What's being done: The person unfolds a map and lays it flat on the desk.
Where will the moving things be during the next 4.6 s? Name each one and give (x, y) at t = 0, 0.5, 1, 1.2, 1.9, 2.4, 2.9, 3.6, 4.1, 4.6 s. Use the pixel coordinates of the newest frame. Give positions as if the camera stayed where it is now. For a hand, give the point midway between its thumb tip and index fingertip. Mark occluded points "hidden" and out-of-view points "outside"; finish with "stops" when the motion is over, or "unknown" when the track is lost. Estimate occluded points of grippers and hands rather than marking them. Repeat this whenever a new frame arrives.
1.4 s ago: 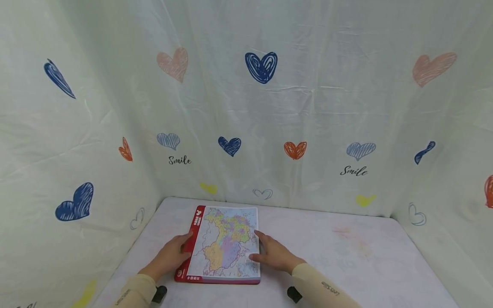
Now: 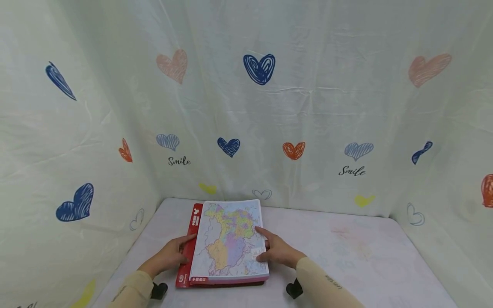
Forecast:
folding map with red border: (226, 243) (230, 241) (235, 240) (236, 240) (242, 238) (247, 238) (249, 236) (254, 236) (258, 234) (261, 234)
right hand: (254, 245) (261, 242) (273, 240) (277, 240) (289, 237) (301, 236) (304, 236) (314, 236) (320, 237) (326, 239)

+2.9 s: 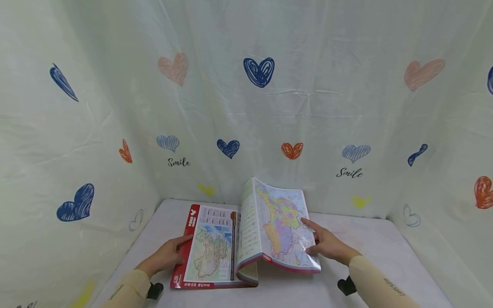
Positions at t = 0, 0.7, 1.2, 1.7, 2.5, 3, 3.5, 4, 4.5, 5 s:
folding map with red border: (248, 237) (253, 236) (256, 235) (259, 235) (264, 235) (266, 237) (268, 240) (271, 243) (274, 246) (276, 250)
right hand: (303, 236) (312, 236) (318, 237) (324, 239) (335, 242) (341, 245) (348, 248) (360, 253) (368, 255) (372, 258)

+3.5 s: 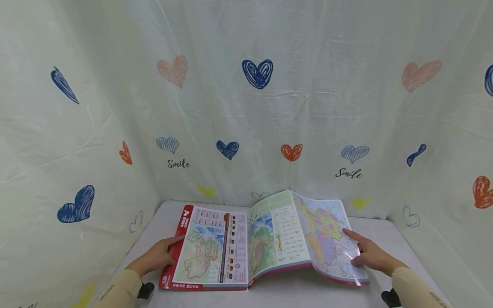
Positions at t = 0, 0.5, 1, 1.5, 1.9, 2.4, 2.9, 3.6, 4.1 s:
folding map with red border: (268, 240) (271, 244) (274, 247) (276, 251) stops
right hand: (348, 248) (359, 253) (368, 255) (372, 258) (373, 259) (373, 260) (373, 261) (373, 264) (377, 262)

